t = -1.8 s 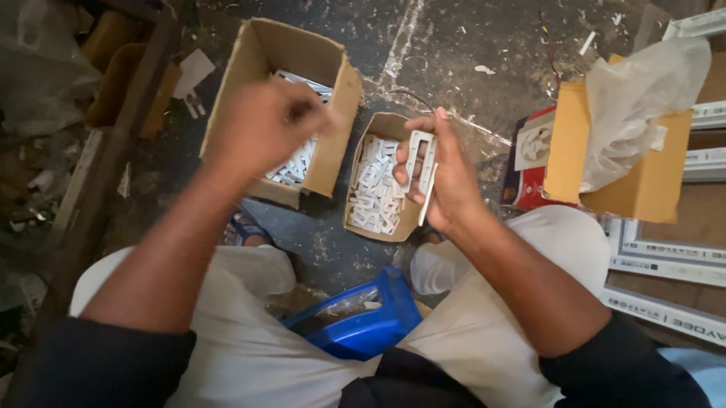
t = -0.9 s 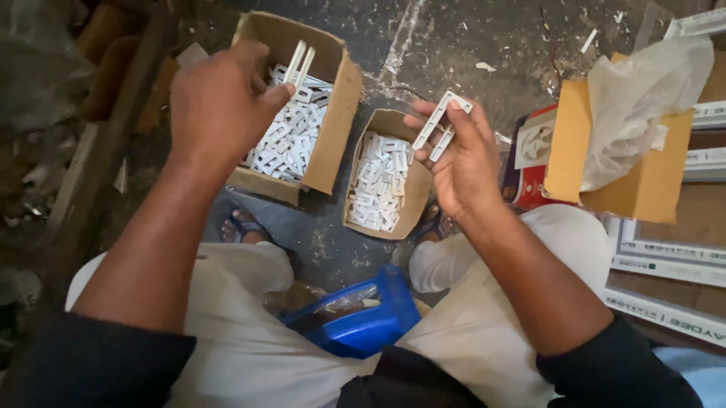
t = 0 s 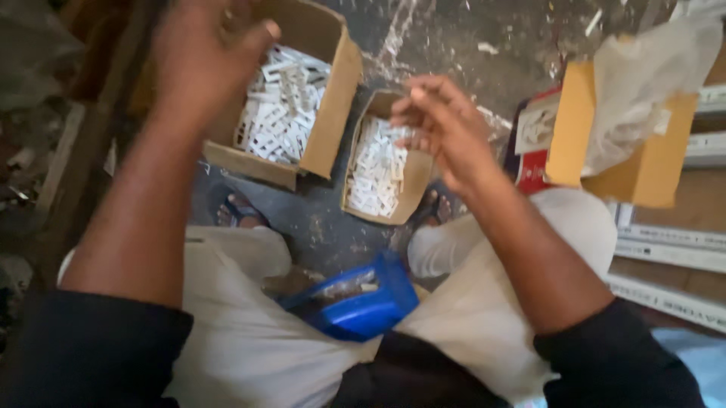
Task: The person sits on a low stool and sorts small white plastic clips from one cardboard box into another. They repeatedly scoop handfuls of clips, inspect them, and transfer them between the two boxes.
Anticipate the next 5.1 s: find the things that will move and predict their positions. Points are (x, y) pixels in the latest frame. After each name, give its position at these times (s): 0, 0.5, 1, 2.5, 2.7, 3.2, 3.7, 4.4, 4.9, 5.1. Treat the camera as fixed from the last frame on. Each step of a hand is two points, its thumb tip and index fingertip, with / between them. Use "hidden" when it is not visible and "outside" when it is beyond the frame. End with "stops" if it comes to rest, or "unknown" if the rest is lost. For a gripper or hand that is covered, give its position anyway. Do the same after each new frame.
handful of white plastic clips: hidden hidden hidden (397, 135) (395, 92) (430, 96) (464, 91) (423, 111) stops
white U-shaped plastic clip: hidden hidden hidden hidden hidden (403, 118) (356, 97) hidden hidden hidden
white U-shaped plastic clip: hidden hidden hidden hidden hidden hidden hidden (386, 132) (382, 93) (362, 68)
left hand: (270, 35)/(246, 10) (246, 53)/(218, 20) (272, 102)/(250, 40) (342, 119)/(324, 81) (358, 128)/(339, 102) (402, 139)/(392, 109) (348, 102)/(349, 82) (378, 125)/(372, 127) (353, 83)/(350, 82) (329, 58)/(325, 52)
right hand: (419, 94)/(409, 86) (387, 161)/(380, 141) (364, 181)/(381, 137) (383, 139)/(388, 129) (384, 91)/(389, 79) (439, 90)/(438, 83) (471, 91)/(469, 85) (427, 110)/(426, 102) stops

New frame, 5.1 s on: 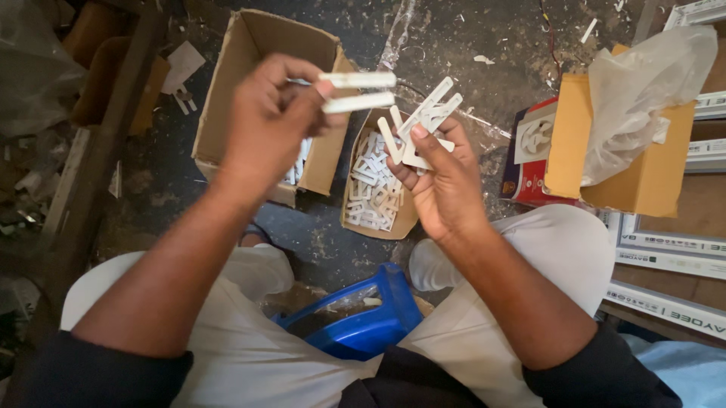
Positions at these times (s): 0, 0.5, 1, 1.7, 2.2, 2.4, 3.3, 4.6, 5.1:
handful of white plastic clips: (420, 128) (425, 126) (423, 127) (422, 128) (387, 158) (381, 168) (394, 159) hidden hidden
white U-shaped plastic clip: (356, 92) (265, 65) (239, 56) hidden hidden hidden hidden hidden hidden
white U-shaped plastic clip: (394, 135) (396, 134) (395, 135) (344, 108) hidden hidden hidden hidden hidden
white U-shaped plastic clip: hidden hidden hidden (418, 115) (374, 141) (355, 141) hidden hidden hidden
white slotted plastic clip: hidden hidden hidden hidden hidden hidden (394, 172) (286, 89) hidden
left hand: (323, 84)/(320, 77) (242, 47)/(232, 47) (220, 33)/(202, 24) (330, 104)/(328, 102) (355, 124)/(346, 110) (351, 113)/(351, 112) (383, 192)/(384, 156) (299, 99)/(283, 81) (275, 93)/(235, 75)
right hand: (420, 131)/(424, 120) (424, 130)/(428, 118) (423, 131)/(428, 120) (416, 133)/(416, 126) (377, 161)/(373, 150) (369, 167)/(363, 157) (407, 138)/(388, 133) (406, 120)/(410, 102) (382, 189)/(379, 166)

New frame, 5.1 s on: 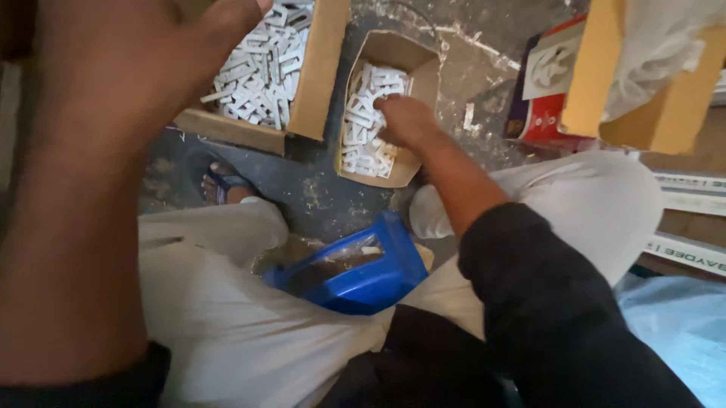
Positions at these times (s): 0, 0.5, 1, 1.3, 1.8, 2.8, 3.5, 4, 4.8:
handful of white plastic clips: hidden hidden hidden hidden (351, 144) hidden (391, 91) (440, 27) (456, 45)
white U-shaped plastic clip: hidden hidden hidden hidden hidden hidden hidden (433, 87) (431, 115)
left hand: (250, 15)/outside (264, 23)/outside (278, 41)/outside (280, 50)/outside (280, 47)/outside (294, 38)/outside (317, 31)/outside (410, 75)/(367, 29) (406, 124)/(411, 100)
right hand: (379, 133)/(375, 106) (351, 167)/(347, 111) (354, 160)/(345, 131) (348, 162)/(342, 128) (335, 160)/(344, 131) (359, 164)/(346, 144) (372, 82)/(378, 67) outside (471, 37)/(462, 22)

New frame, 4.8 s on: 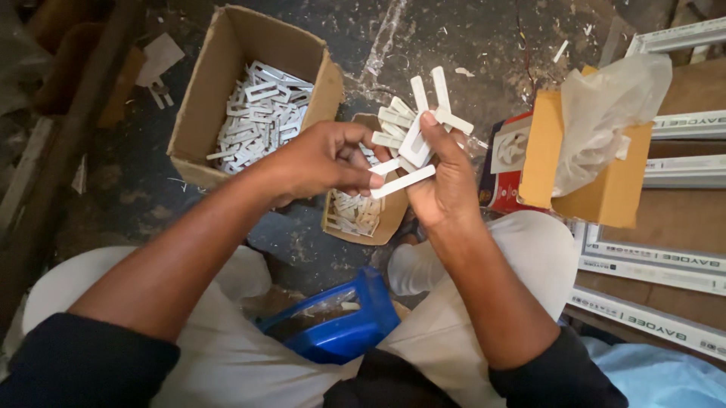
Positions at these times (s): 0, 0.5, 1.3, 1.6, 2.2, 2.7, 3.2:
handful of white plastic clips: (420, 125) (436, 121) (404, 143) (399, 141) (395, 145) (400, 141) (394, 144)
white U-shaped plastic clip: (400, 176) (368, 175) hidden hidden hidden hidden hidden
white U-shaped plastic clip: hidden hidden (373, 145) (367, 141) (363, 134) (315, 111) hidden
left hand: (379, 181)/(384, 164) (355, 168)/(372, 156) (369, 156)/(365, 127) (358, 145)/(354, 126) (354, 134)/(357, 110) (323, 94)/(324, 85) (310, 102)/(298, 72)
right hand: (430, 120)/(424, 109) (444, 116)/(438, 105) (409, 137)/(407, 125) (405, 138)/(402, 121) (393, 144)/(395, 129) (398, 142)/(401, 124) (393, 146)/(397, 129)

